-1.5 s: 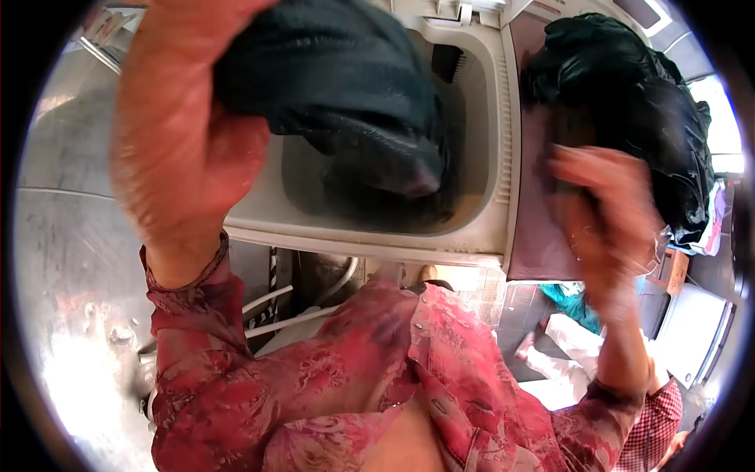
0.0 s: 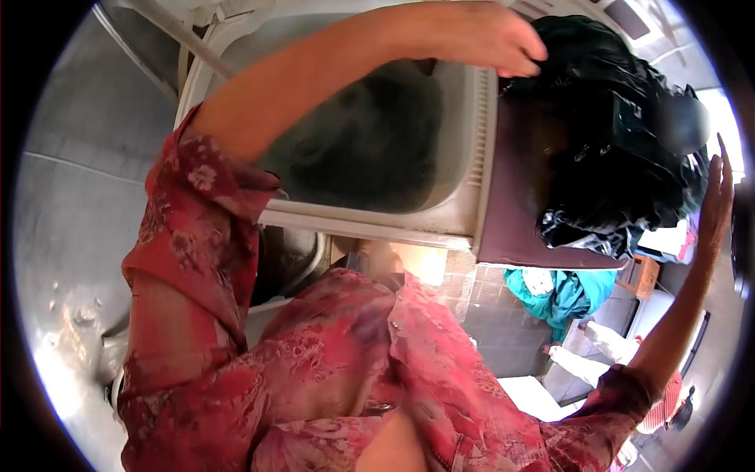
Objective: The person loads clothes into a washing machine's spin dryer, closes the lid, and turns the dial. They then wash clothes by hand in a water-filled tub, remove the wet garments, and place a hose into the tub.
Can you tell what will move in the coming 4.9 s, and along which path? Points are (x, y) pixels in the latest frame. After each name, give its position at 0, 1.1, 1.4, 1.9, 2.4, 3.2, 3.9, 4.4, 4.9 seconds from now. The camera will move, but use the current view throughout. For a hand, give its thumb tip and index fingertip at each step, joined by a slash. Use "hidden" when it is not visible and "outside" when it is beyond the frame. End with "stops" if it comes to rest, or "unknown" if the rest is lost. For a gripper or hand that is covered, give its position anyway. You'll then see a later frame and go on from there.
long white plastic pipe: hidden hidden (200, 323) (242, 300) (324, 300) hidden (600, 170) (621, 115) (472, 124)

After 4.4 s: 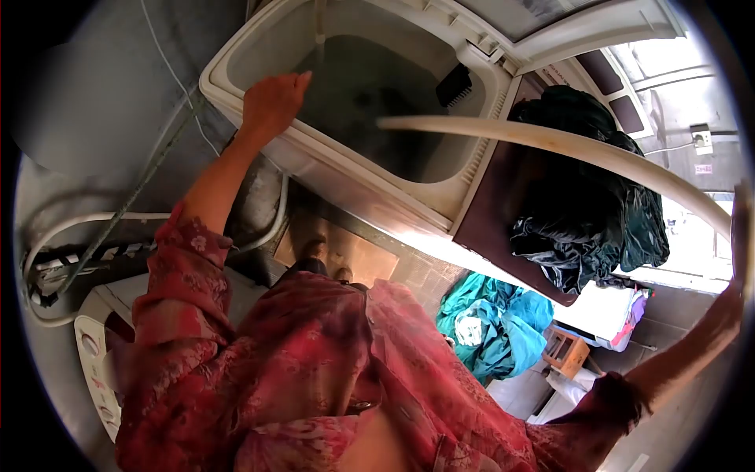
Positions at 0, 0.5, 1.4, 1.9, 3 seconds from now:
long white plastic pipe: (596, 151) (520, 100) (501, 209) (477, 248) (550, 150)
black wet garment: (395, 118) (395, 118) (395, 118) (395, 118) (324, 108)
left hand: (308, 74)/(293, 92) (310, 80)/(295, 95) (313, 89)/(302, 97) (300, 97)/(319, 76) (289, 121)/(303, 108)

